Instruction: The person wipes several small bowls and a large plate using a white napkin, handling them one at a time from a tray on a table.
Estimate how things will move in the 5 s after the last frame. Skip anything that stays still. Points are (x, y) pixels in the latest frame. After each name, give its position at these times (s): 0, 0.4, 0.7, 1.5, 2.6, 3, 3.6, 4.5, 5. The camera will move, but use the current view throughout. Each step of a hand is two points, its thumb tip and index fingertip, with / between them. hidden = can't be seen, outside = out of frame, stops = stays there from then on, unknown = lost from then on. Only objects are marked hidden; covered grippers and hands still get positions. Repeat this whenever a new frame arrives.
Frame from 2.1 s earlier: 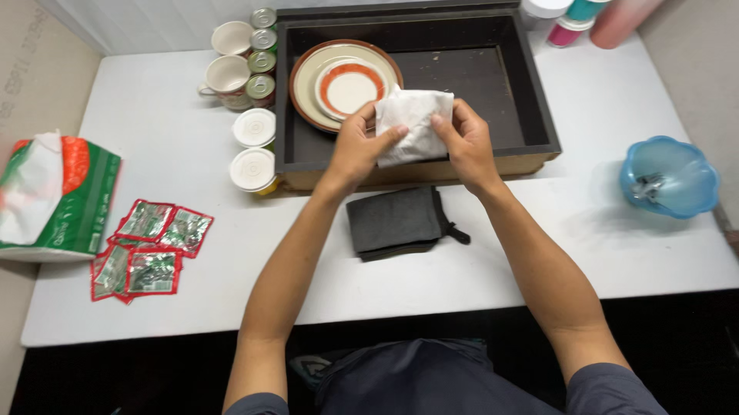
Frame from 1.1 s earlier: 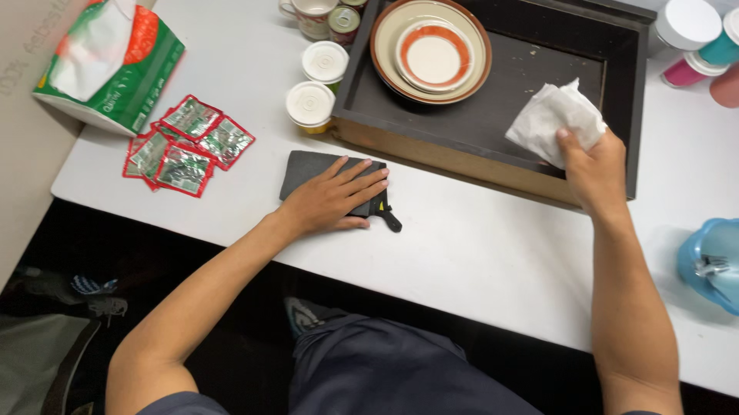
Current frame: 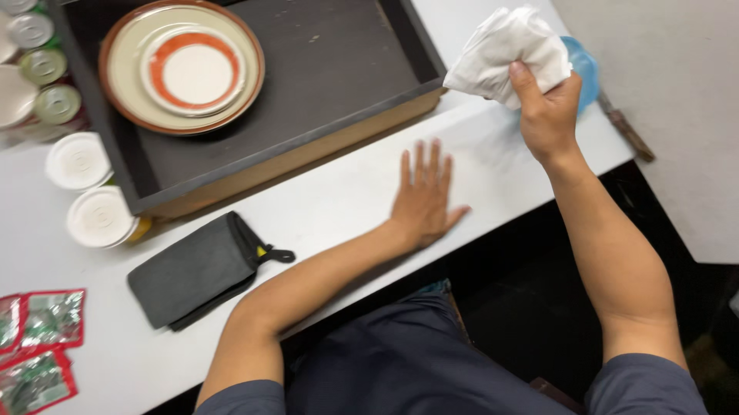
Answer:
white napkin: (506, 55) (573, 77) (568, 65) (318, 79) (210, 30) (236, 8) (270, 132) (295, 73) (294, 110)
small orange-rimmed bowl: (194, 71) (194, 71) (194, 71) (194, 71) (187, 60) (187, 41) (274, 76) (278, 102) (260, 104)
left hand: (467, 214)/(456, 165) (491, 163)/(477, 117) (493, 160)/(485, 115) (370, 266)/(368, 246) (156, 75)/(122, 53) (141, 59)/(133, 28) (204, 68)/(249, 62) (213, 70)/(254, 61) (193, 79)/(232, 66)
right hand: (516, 63)/(505, 56) (582, 86)/(575, 69) (575, 73)/(566, 63) (331, 79)/(324, 78) (220, 33)/(224, 35) (250, 12)/(242, 15) (312, 149)/(267, 120) (322, 120)/(286, 82) (325, 145)/(282, 119)

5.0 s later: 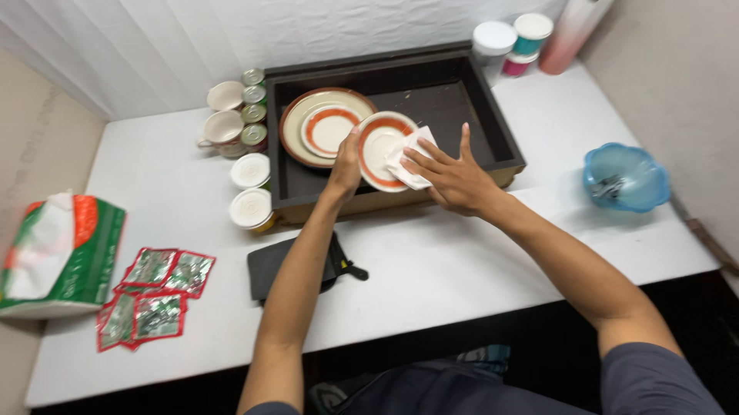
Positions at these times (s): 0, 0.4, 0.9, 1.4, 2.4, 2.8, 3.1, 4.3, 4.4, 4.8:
white napkin: (411, 158) (393, 180) (385, 142) (403, 124) (405, 170) (390, 127) (406, 173) (375, 166) (391, 165) (391, 159)
small orange-rimmed bowl: (388, 151) (397, 146) (400, 150) (406, 150) (400, 143) (405, 145) (403, 141) (390, 136) (387, 132) (403, 136)
left hand: (353, 126)/(376, 124) (360, 126)/(383, 124) (362, 129)/(385, 126) (370, 124)/(393, 127) (357, 119)/(390, 121) (364, 121)/(390, 119) (363, 119)/(391, 123) (341, 119)/(381, 122) (339, 117)/(376, 116) (357, 119)/(388, 117)
right hand: (427, 188)/(402, 162) (414, 200)/(390, 175) (397, 171)/(381, 142) (415, 159)/(400, 128) (429, 191)/(403, 166) (406, 162)/(391, 131) (423, 191)/(403, 168) (397, 185)/(372, 158) (418, 183)/(389, 157) (411, 184)/(391, 156)

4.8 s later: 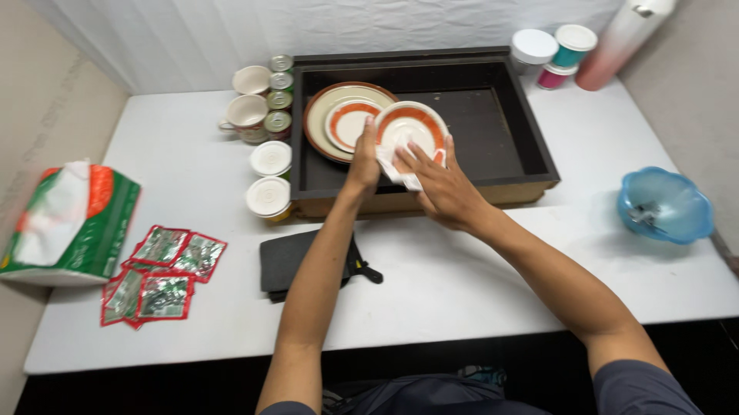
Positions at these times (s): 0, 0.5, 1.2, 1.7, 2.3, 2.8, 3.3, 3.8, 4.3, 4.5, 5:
white napkin: (398, 163) (395, 117) (422, 130) (416, 142) (465, 96) (429, 77) (379, 121) (408, 100) (374, 128) (378, 125) (396, 116)
small orange-rimmed bowl: (411, 139) (409, 144) (398, 134) (393, 143) (413, 110) (389, 95) (364, 101) (415, 144) (397, 117) (359, 100) (374, 118)
left hand: (366, 119)/(396, 118) (367, 116)/(393, 116) (352, 115)/(380, 111) (347, 115)/(385, 118) (364, 116)/(382, 104) (349, 105)/(366, 96) (321, 109)/(337, 94) (379, 124)/(401, 118) (356, 125)/(374, 111) (312, 114)/(333, 97) (330, 116)/(353, 103)
right hand: (417, 189)/(399, 159) (406, 151)/(392, 123) (434, 164)/(419, 131) (425, 174)/(412, 137) (444, 121)/(437, 114) (431, 101)/(435, 68) (403, 144)/(381, 118) (425, 121)/(414, 89) (390, 150)/(366, 133) (391, 143)/(366, 127) (401, 143)/(384, 110)

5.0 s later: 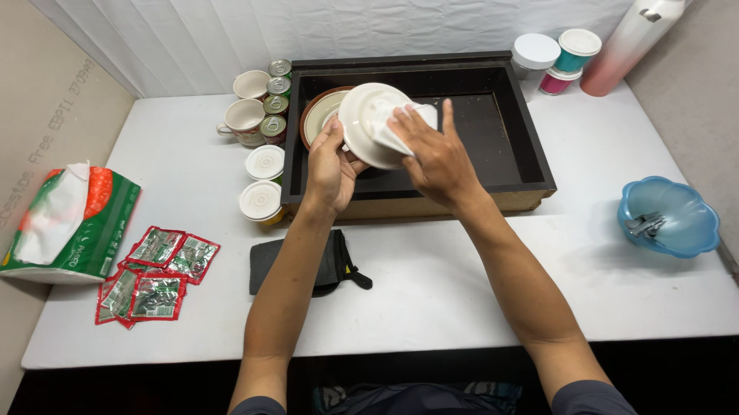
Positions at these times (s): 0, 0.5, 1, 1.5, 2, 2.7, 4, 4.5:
white napkin: (400, 124) (397, 110) (395, 114) (382, 122) (378, 130) (393, 119) (380, 138) (456, 98)
small orange-rimmed bowl: (379, 126) (387, 135) (391, 137) (390, 146) (387, 129) (405, 167) (369, 119) (414, 131)
left hand: (334, 124)/(358, 111) (337, 127)/(362, 116) (346, 122)/(370, 115) (352, 119)/(377, 118) (335, 113)/(360, 107) (369, 128)/(393, 131) (318, 124)/(341, 112) (389, 141)/(360, 124)
right hand: (405, 152)/(388, 119) (407, 144)/(392, 110) (400, 154)/(387, 114) (407, 159)/(384, 118) (402, 163)/(372, 132) (415, 145)/(399, 116) (386, 169)/(367, 144) (444, 112)/(442, 103)

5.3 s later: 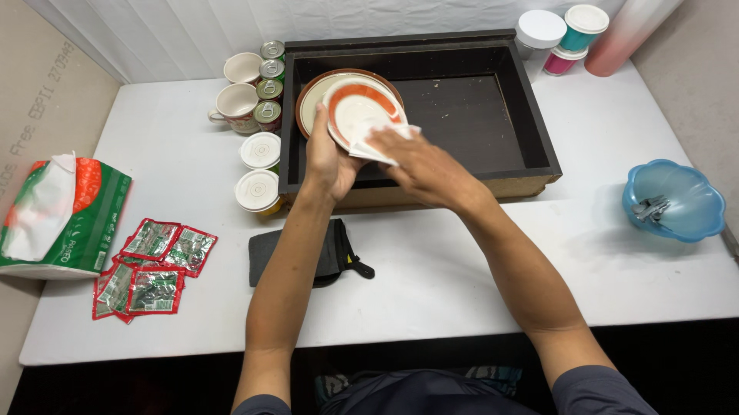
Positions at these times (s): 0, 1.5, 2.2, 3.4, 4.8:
white napkin: (376, 141) (615, 206) (626, 126) (565, 87) (458, 64)
small orange-rimmed bowl: (364, 116) (633, 123) (586, 109) hidden (582, 116)
small orange-rimmed bowl: (351, 109) (351, 109) (351, 109) (345, 111) (392, 132)
left hand: (323, 110)/(364, 104) (583, 93)/(584, 100) (558, 93)/(558, 88) (385, 82)/(377, 67) (346, 107)/(378, 108)
right hand: (385, 166)/(367, 133) (624, 223)/(613, 205) (640, 106)/(638, 118) (580, 66)/(575, 67) (480, 58)/(472, 63)

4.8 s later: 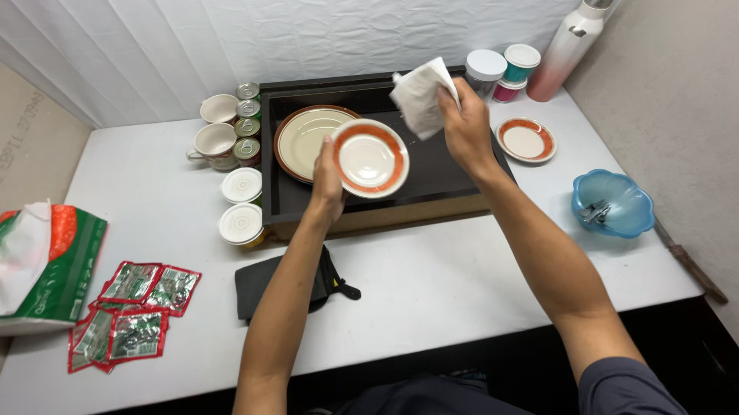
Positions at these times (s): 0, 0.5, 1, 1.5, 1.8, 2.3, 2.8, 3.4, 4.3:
white napkin: (423, 97) (392, 176) (387, 208) (385, 199) (381, 194) (402, 182) (409, 177) (380, 202) (392, 199)
small orange-rimmed bowl: (368, 159) (373, 173) (380, 167) (379, 171) (380, 169) (379, 172) (381, 176) (385, 172) (386, 171)
left hand: (326, 139)/(354, 138) (337, 146)/(364, 149) (348, 147)/(370, 148) (347, 150)/(369, 152) (346, 148)/(369, 149) (348, 148)/(371, 150) (346, 147)/(370, 151) (351, 148)/(374, 152) (353, 148)/(374, 151)
right hand: (440, 91)/(434, 96) (397, 204)/(383, 184) (408, 220)/(385, 209) (402, 225)/(379, 201) (391, 225)/(377, 202) (409, 204)/(392, 192) (407, 205)/(400, 187) (390, 225)/(377, 207) (394, 224)/(385, 202)

